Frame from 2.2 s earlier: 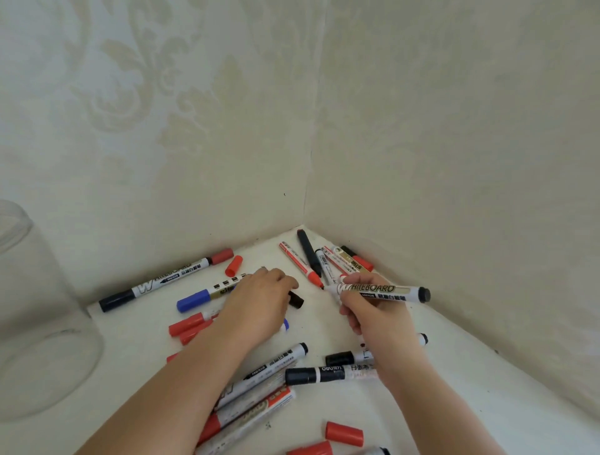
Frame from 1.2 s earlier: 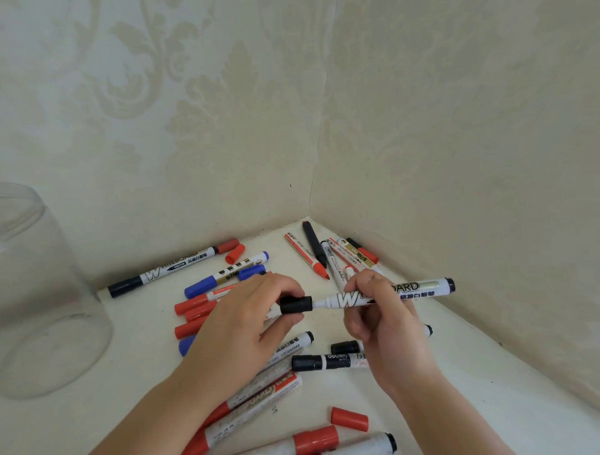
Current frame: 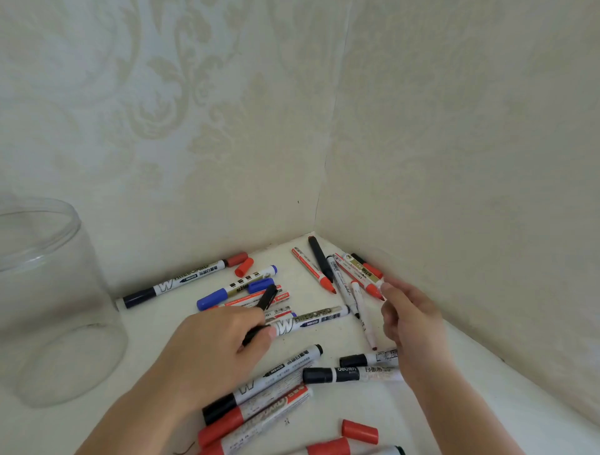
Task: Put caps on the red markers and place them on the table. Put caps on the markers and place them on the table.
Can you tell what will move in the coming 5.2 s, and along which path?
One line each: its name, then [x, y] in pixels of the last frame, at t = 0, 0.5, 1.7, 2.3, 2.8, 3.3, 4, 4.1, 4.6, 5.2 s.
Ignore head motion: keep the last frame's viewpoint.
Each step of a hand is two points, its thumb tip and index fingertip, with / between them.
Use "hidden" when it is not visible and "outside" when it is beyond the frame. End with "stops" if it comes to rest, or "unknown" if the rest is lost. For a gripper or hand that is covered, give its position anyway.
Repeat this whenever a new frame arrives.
white whiteboard marker with W logo: [302, 322] [275, 375] stops
black marker cap: [253, 334] [219, 408] stops
thin black pen: [266, 299] [268, 303] hidden [275, 309] stops
red and white marker: [313, 270] [304, 260] [373, 303] [362, 317] [363, 338] [277, 316] [266, 344] stops
red marker cap: [244, 267] [244, 267] [290, 309] [298, 331] [313, 351] [246, 328] [227, 365] stops
white marker with black tip and barcode: [343, 285] [343, 285] [343, 285] [343, 285] [343, 285] [343, 285] [351, 268] [365, 261] [435, 298] [452, 296]
left hand: [272, 332]/[258, 336] [274, 313]/[248, 310] [301, 318]/[288, 307] [311, 338]/[310, 322] [310, 346]/[321, 345] [250, 312]/[248, 325] [256, 324]/[251, 326] [246, 311]/[248, 314] [263, 304]/[275, 305] [283, 267]/[298, 272]
right hand: [377, 284]/[375, 280] [320, 263]/[321, 263] [355, 295]/[352, 297] [343, 318]/[338, 318] [336, 326]/[330, 347] [384, 284]/[379, 277] [344, 262]/[358, 279] [357, 259]/[363, 272] [402, 293]/[417, 307] [419, 290]/[429, 297]

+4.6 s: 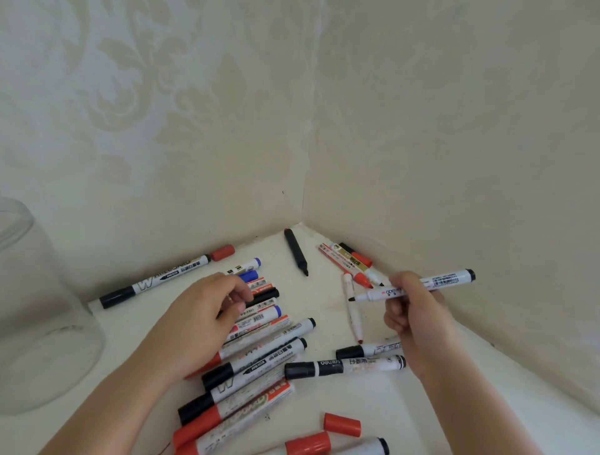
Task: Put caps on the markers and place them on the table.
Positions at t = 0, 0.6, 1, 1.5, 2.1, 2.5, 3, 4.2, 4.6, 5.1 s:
white marker with black tip and barcode: [412, 286] [433, 283] [435, 278] [430, 280] [397, 291] [388, 296] [386, 297] [288, 309] [285, 345] [238, 336]
black marker cap: [346, 248] [346, 248] [346, 248] [351, 260] [307, 302] [299, 304] [302, 301] [238, 313] [226, 323] [209, 336]
red marker cap: [342, 425] [342, 425] [342, 425] [342, 425] [342, 425] [342, 425] [342, 425] [342, 425] [331, 419] [335, 319]
thick black and white marker: outside outside outside outside outside outside outside outside outside [296, 404]
left hand: [243, 299]/[254, 300] [266, 260]/[282, 264] [331, 249]/[351, 240] [350, 255]/[352, 255] [323, 310]/[322, 294] [317, 311]/[324, 290] [306, 309]/[304, 296] [266, 311]/[255, 318] [276, 362]/[266, 340] [300, 395]/[296, 385]
right hand: [387, 281]/[400, 295] [405, 278]/[414, 285] [406, 277]/[414, 286] [403, 276]/[413, 287] [380, 268]/[371, 285] [371, 274]/[363, 294] [366, 277]/[356, 295] [339, 328]/[356, 327] [324, 426]/[314, 408] [331, 330]/[328, 319]

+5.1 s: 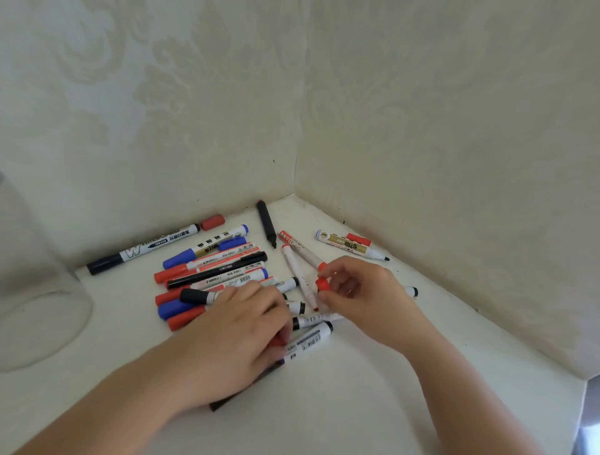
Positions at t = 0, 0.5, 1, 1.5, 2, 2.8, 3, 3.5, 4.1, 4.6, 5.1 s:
white marker with black tip and barcode: [225, 299] [242, 309] [259, 318] [275, 327] hidden hidden hidden [279, 329] [184, 302] hidden hidden
black marker cap: [194, 296] [164, 330] [164, 330] [164, 330] [164, 330] [164, 330] [164, 330] [168, 333] [159, 299] stops
red marker cap: [323, 284] [287, 291] [270, 298] [268, 288] [272, 296] [286, 334] [287, 334] [347, 317] [325, 314] stops
slim white marker with red end: [300, 278] [300, 278] [298, 240] [329, 247] [320, 258] [326, 290] [326, 291] [321, 268] [307, 277] stops
red and white marker: [304, 251] [304, 251] [304, 251] [304, 251] [304, 251] [304, 251] [304, 251] [304, 251] [292, 251] [423, 240] [458, 245]
thick black and white marker: [281, 361] [274, 363] [274, 363] [274, 363] [274, 363] [283, 351] [285, 348] [290, 341] [264, 330] [252, 347] [252, 347]
thick red-capped whiteboard marker: [228, 392] [228, 392] [228, 392] [228, 392] [228, 392] [228, 392] [228, 392] [189, 379] [133, 360] hidden hidden
left hand: [286, 354]/[283, 345] [310, 301]/[300, 280] [276, 298]/[285, 289] [273, 290]/[261, 303] [284, 291]/[261, 313] [309, 321]/[272, 352] [310, 323]/[274, 356] [306, 352]/[308, 301] [287, 354]/[293, 295] [281, 284]/[286, 283] [334, 233]/[345, 228]
right hand: [319, 295]/[316, 284] [302, 270]/[297, 279] [306, 255]/[306, 261] [311, 256]/[310, 247] [291, 276]/[292, 268] [302, 269]/[317, 308] [303, 274]/[316, 309] [297, 255]/[319, 268] [308, 255]/[317, 259] [400, 243]/[405, 246] [429, 242]/[435, 250]

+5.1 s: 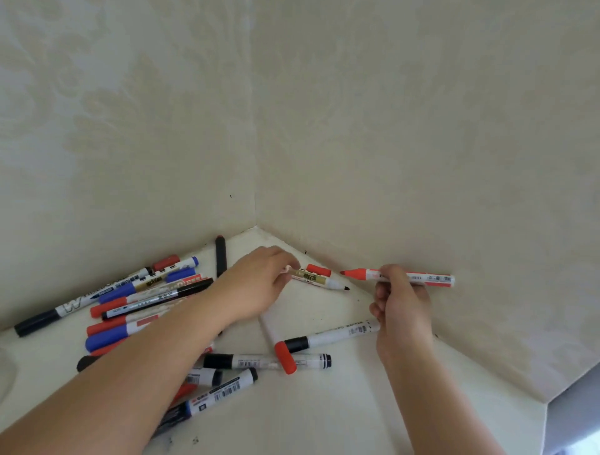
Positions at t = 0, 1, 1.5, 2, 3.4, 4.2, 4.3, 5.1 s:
red and white marker: [397, 277] [252, 328] [219, 354] [211, 371] [238, 329] [229, 331] stops
red marker cap: [319, 270] [188, 345] [183, 375] [212, 390] [231, 295] [246, 291] stops
white marker with gold label and blue end: [317, 279] [317, 279] [317, 279] [317, 279] hidden [283, 266] [288, 282] [310, 279]
blue marker cap: [180, 275] [180, 275] [180, 275] [180, 275] [180, 275] [180, 275] [180, 275] [147, 267]
left hand: [288, 268]/[300, 261] [217, 348]/[210, 330] [212, 375]/[203, 365] [201, 398]/[223, 383] [127, 337]/[145, 332] [90, 278]/[123, 265] [122, 270]/[148, 259] [160, 262]/[157, 250]
right hand: [382, 270]/[385, 279] [280, 307]/[278, 317] [250, 329]/[249, 359] [234, 358]/[243, 383] [253, 300]/[223, 298] [281, 252]/[281, 268] [286, 268]/[287, 283] [301, 267]/[298, 276]

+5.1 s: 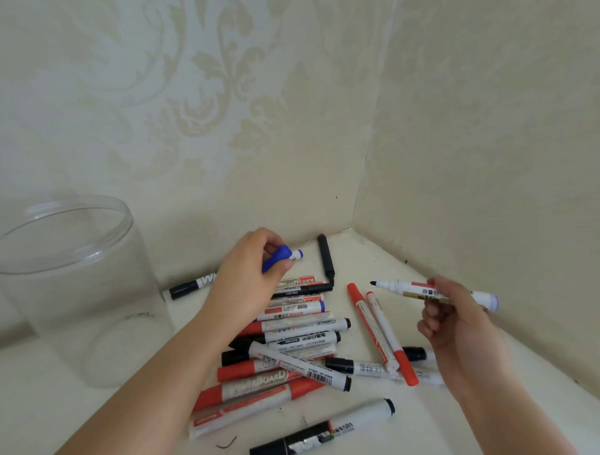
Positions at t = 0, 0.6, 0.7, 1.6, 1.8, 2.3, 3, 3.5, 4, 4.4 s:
white marker with gold label and blue end: [435, 294] [403, 312] [413, 326] [396, 367] [399, 371] [370, 425] [349, 409] stops
blue marker cap: [277, 258] [343, 403] [331, 394] [327, 403] [324, 405] [308, 428] [297, 427] stops
dark gray marker with red end: [325, 258] [325, 258] [325, 258] [325, 258] [325, 258] [325, 258] [323, 258] [342, 243] [440, 317] [429, 359]
dark red marker cap: [275, 255] [275, 255] [275, 255] [275, 255] [275, 255] [275, 255] [290, 256] [299, 257] [319, 348] [324, 386]
left hand: [291, 255]/[289, 243] [376, 407]/[369, 385] [362, 398]/[354, 380] [351, 413]/[348, 405] [353, 412]/[347, 419] [340, 441]/[318, 411] [275, 255]/[281, 249] [293, 253]/[292, 248] [345, 354]/[346, 340] [353, 403]/[347, 381]
right hand: [429, 280]/[429, 290] [401, 297]/[399, 315] [404, 300]/[411, 323] [378, 354]/[392, 380] [374, 353]/[392, 385] [391, 439]/[398, 426] [325, 258]/[341, 270] [336, 240]/[344, 258] [401, 306]/[408, 323] [393, 345]/[395, 361]

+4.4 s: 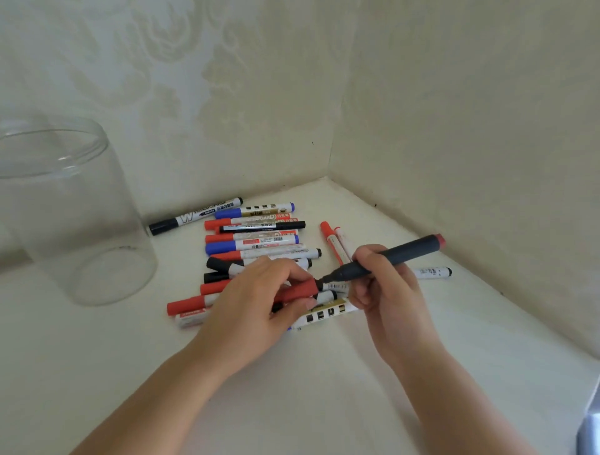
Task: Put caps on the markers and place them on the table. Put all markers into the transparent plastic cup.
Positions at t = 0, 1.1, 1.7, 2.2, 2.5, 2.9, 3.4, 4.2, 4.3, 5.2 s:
blue marker cap: [273, 329] [273, 329] [273, 329] [273, 329] [273, 329] [273, 329] [273, 329] [242, 342] [261, 285] [129, 312]
dark gray marker with red end: [382, 260] [380, 297] [334, 274] [259, 257] [281, 256] [219, 279] [139, 343] [142, 314] [140, 315] hidden
dark red marker cap: [296, 292] [317, 325] hidden hidden hidden [325, 305] [191, 331] [177, 306] [176, 308] [149, 304]
transparent plastic cup: [73, 208] [73, 208] [73, 208] [81, 218] [122, 268] [154, 306] [165, 295] [142, 270] [141, 270] [113, 261]
thick black and white marker: [246, 327] [246, 327] [246, 327] [246, 327] [246, 327] [246, 327] [235, 339] [220, 355] [225, 270] [147, 291]
left hand: [320, 303]/[315, 286] [339, 335]/[315, 342] [145, 232]/[142, 224] [134, 251]/[18, 198] [142, 355]/[71, 237] [163, 345]/[84, 243] [158, 342]/[93, 251] [159, 330]/[84, 245] [160, 330]/[81, 242] [134, 324]/[34, 238]
right hand: [355, 255]/[356, 266] [351, 291]/[350, 310] [333, 274]/[318, 261] [277, 275]/[262, 236] [286, 262]/[281, 243] [265, 308]/[257, 272] [226, 306]/[214, 284] [250, 340]/[237, 322] [239, 303]/[228, 287] [246, 288]/[243, 295]

